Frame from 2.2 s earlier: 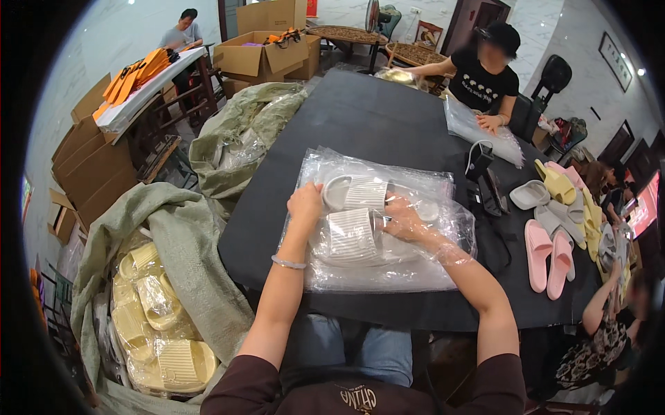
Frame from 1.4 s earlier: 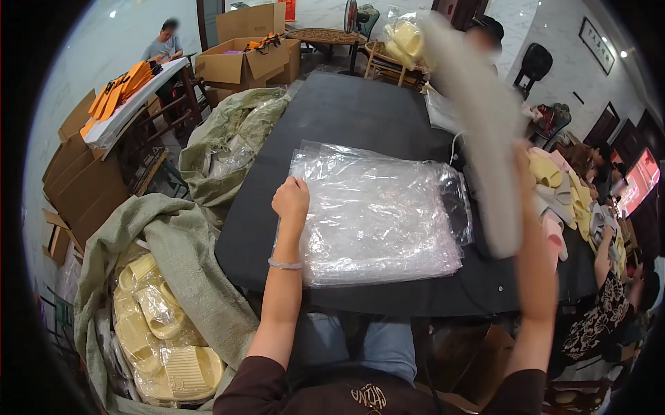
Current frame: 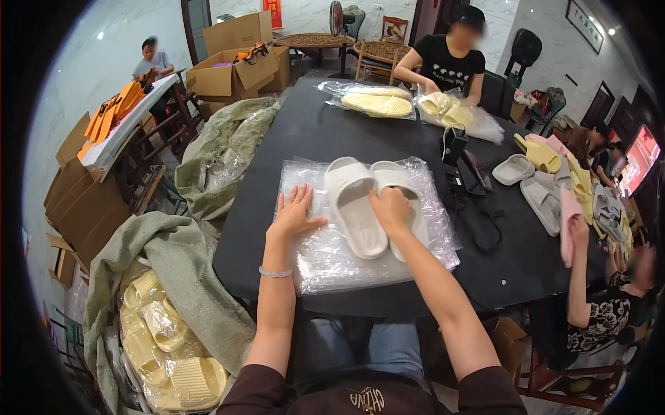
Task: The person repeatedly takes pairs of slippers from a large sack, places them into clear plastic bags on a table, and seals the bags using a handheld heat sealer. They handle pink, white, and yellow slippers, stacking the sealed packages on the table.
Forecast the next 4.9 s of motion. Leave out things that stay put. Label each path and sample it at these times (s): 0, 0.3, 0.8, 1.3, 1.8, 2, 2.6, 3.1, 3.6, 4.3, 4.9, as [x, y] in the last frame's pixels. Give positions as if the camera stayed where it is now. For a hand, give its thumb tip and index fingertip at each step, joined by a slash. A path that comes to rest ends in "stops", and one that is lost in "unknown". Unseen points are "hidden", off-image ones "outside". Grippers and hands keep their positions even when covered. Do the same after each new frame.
pair of white slippers: [374, 205] [429, 210] [544, 219] [536, 229] stops
pair of yellow slippers: [183, 386] [183, 386] [183, 386] [183, 386] [183, 386] [183, 386] [183, 386] [189, 385] outside [323, 195] [362, 227]
clear plastic bag: [183, 386] [183, 386] [183, 386] [183, 386] [183, 386] [183, 386] [183, 386] [188, 387] outside [327, 196] [383, 221]
left hand: [322, 222]/[307, 187] [326, 227]/[311, 189] [328, 227]/[314, 188] [324, 227]/[311, 188] [329, 224]/[313, 189] [322, 221]/[307, 198] [134, 340]/[132, 353] [221, 375]/[179, 376] [181, 413]/[129, 381] [269, 227]/[289, 131] [301, 185]/[339, 167]
right hand: [371, 192]/[382, 198] [424, 195]/[437, 203] [546, 205]/[553, 209] [372, 166]/[371, 157] [350, 192]/[354, 181] [353, 187]/[356, 179] unknown

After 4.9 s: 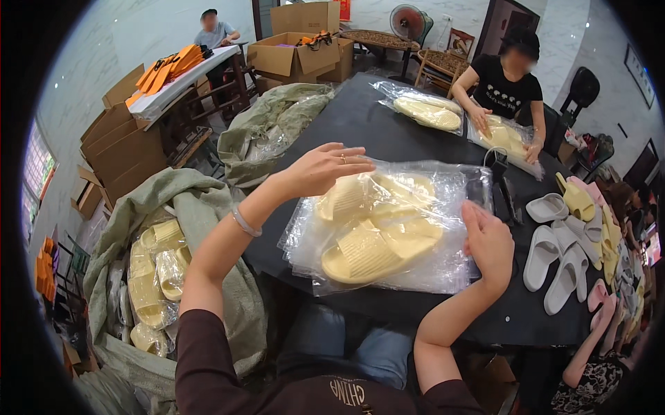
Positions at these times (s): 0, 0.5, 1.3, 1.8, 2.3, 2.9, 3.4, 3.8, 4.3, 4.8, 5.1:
pair of yellow slippers: [379, 226] [377, 236] [382, 207] [386, 215] [382, 216] [562, 219] [328, 221] [393, 236] [416, 236] stops
clear plastic bag: [399, 224] [388, 238] [412, 211] [402, 219] [390, 218] [390, 220] [390, 220] [390, 220] [377, 224] [384, 224] [384, 225]
left hand: [332, 174]/[372, 164] [331, 221]/[310, 230] [327, 175]/[320, 177] [329, 215]/[330, 200] [325, 219]/[330, 202] [325, 208]/[330, 200] [328, 227]/[332, 206] [343, 233]/[345, 208] [332, 161]/[324, 156] [335, 153]/[334, 158] [341, 153]/[339, 160]
right hand: [462, 210]/[467, 215] [459, 214]/[455, 216] [509, 199]/[499, 187] [445, 221]/[446, 199] [386, 214]/[380, 203] [573, 212]/[571, 213] [333, 203]/[342, 206] [390, 221]/[400, 227] [415, 219]/[425, 226] stops

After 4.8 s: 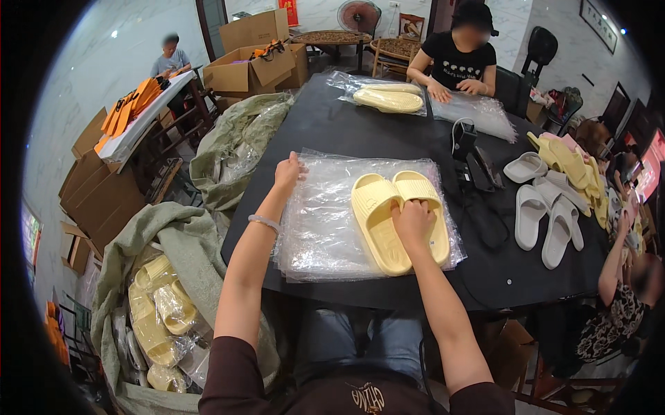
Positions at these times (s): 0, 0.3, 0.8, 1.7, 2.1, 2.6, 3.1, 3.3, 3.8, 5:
pair of yellow slippers: [400, 220] [398, 220] [400, 221] [398, 220] [394, 217] [386, 199] stops
left hand: [302, 157]/[302, 162] [308, 156]/[308, 163] [307, 155]/[304, 159] [305, 159]/[296, 152] [332, 194]/[317, 174] [334, 190]/[321, 173] [324, 190]/[324, 188] [323, 189]/[323, 189] [326, 194]/[326, 190] [235, 151]/[244, 156]
right hand: [394, 206]/[405, 210] [393, 204]/[404, 208] [393, 205]/[405, 210] [396, 205]/[405, 209] [386, 201]/[397, 207] [378, 186]/[392, 183] [376, 190]/[391, 178] [376, 189]/[390, 177] [387, 195]/[393, 188] [396, 171]/[385, 161]

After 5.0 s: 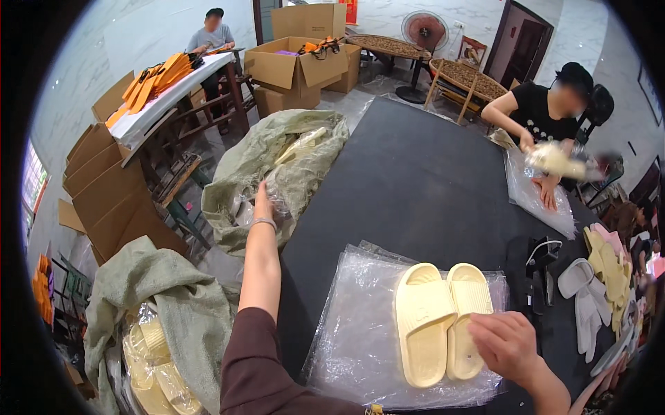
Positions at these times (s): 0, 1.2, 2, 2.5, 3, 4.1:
bagged pair of white slippers: [255, 205] [442, 220] stops
bunch of bagged white slippers: hidden hidden [298, 100] [440, 164] stops
left hand: [263, 178]/[274, 185] [263, 223]/[259, 198] [267, 134]/[260, 109] [422, 194]/[442, 180] [248, 212]/[248, 209] [276, 213]/[268, 217]
right hand: [480, 338]/[475, 327] [513, 369]/[512, 357] [518, 365]/[517, 356] [518, 366]/[516, 358] [523, 362]/[519, 355] [507, 369]/[504, 361]

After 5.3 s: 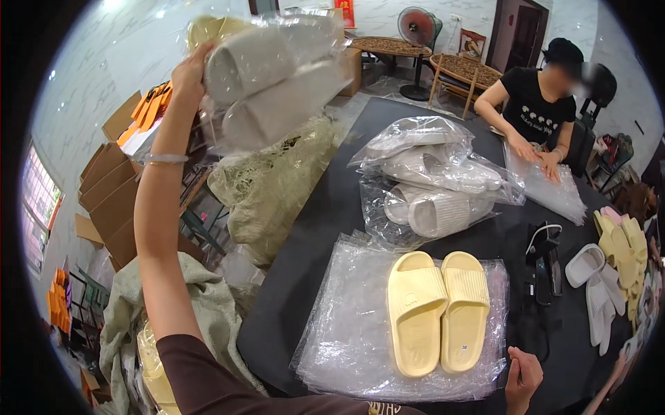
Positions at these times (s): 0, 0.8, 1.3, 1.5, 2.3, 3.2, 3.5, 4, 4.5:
pair of yellow slippers: [437, 311] [437, 311] [437, 311] [437, 311] [382, 319] [462, 320] [464, 321] [380, 354] [487, 343]
bunch of bagged white and yellow slippers: [268, 78] [441, 161] [423, 158] stops
left hand: [210, 42]/[214, 47] [398, 150]/[400, 155] [343, 155]/[334, 144] [384, 280]/[385, 269] [363, 280]/[362, 259] [372, 329]/[364, 306] [358, 354]/[336, 329] [347, 353]/[333, 330] [353, 355]/[330, 329]
right hand: [516, 361]/[514, 352] [509, 365]/[507, 359] [491, 373]/[494, 361] [450, 343]/[470, 316] [389, 311]/[397, 305] [461, 311]/[476, 310] [464, 312]/[475, 312] [377, 355]/[386, 345] [494, 348]/[505, 343]

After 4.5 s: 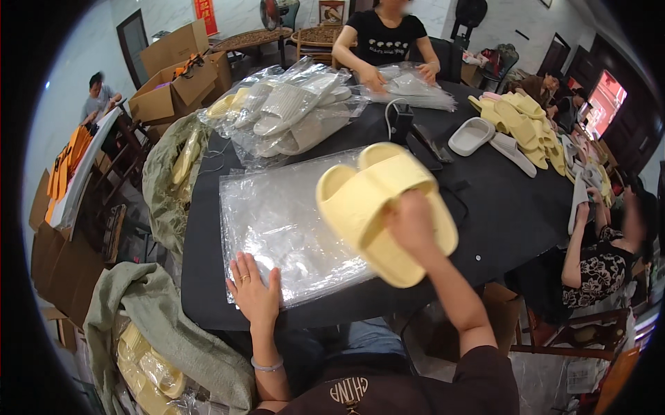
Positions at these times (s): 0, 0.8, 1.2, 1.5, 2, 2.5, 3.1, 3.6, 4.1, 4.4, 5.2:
pair of yellow slippers: [387, 213] [498, 181] stops
bagged pair of yellow slippers: [149, 373] [149, 373] [149, 373] [160, 378] [166, 371] [68, 220] [279, 107] [286, 106] [303, 91] [328, 124] [322, 227]
bagged pair of yellow slippers: hidden [132, 343] [132, 343] [132, 343] [136, 340] [85, 336] [261, 168] [266, 165] stops
left hand: [274, 271]/[246, 256] [280, 266]/[250, 252] [207, 318]/[184, 311] [125, 359]/[132, 382] [129, 355]/[133, 356] unknown
right hand: [392, 211]/[400, 203] [307, 169]/[304, 157] [284, 210]/[280, 205] [281, 213]/[277, 207] [279, 218]/[276, 210] [280, 217]/[277, 210] [276, 219]/[275, 213] [279, 215]/[279, 212] [278, 214]/[278, 211] [305, 188]/[301, 191] [388, 188]/[391, 197]

